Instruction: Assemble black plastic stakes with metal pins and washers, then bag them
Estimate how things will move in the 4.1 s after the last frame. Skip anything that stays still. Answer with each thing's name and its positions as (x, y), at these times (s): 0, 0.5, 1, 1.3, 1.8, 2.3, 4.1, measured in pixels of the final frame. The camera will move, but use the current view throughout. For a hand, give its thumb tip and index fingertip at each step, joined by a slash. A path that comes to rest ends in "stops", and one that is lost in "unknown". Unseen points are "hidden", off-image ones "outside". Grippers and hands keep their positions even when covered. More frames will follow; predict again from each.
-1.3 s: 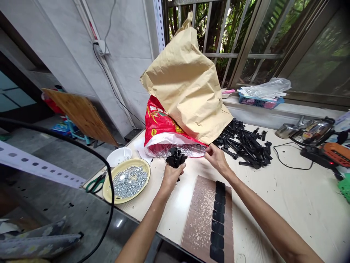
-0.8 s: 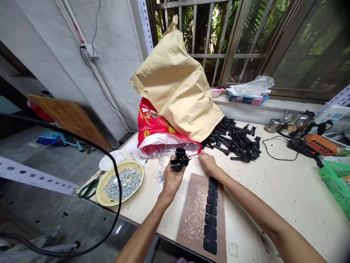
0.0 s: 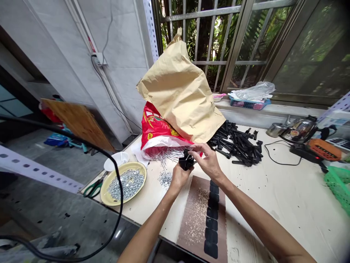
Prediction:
bunch of black plastic stakes: (186, 161) (188, 157) (196, 155) (197, 158) (197, 154) (199, 155) (235, 197)
left hand: (193, 167)/(191, 162) (195, 157)/(195, 155) (199, 158)/(197, 156) (197, 155)/(199, 153) (202, 156)/(201, 151) (199, 152)/(203, 152) (219, 203)/(232, 196)
right hand: (191, 153)/(190, 149) (200, 156)/(194, 150) (200, 159)/(196, 156) (201, 159)/(199, 154) (197, 161)/(199, 148) (200, 155)/(195, 151) (232, 179)/(228, 172)

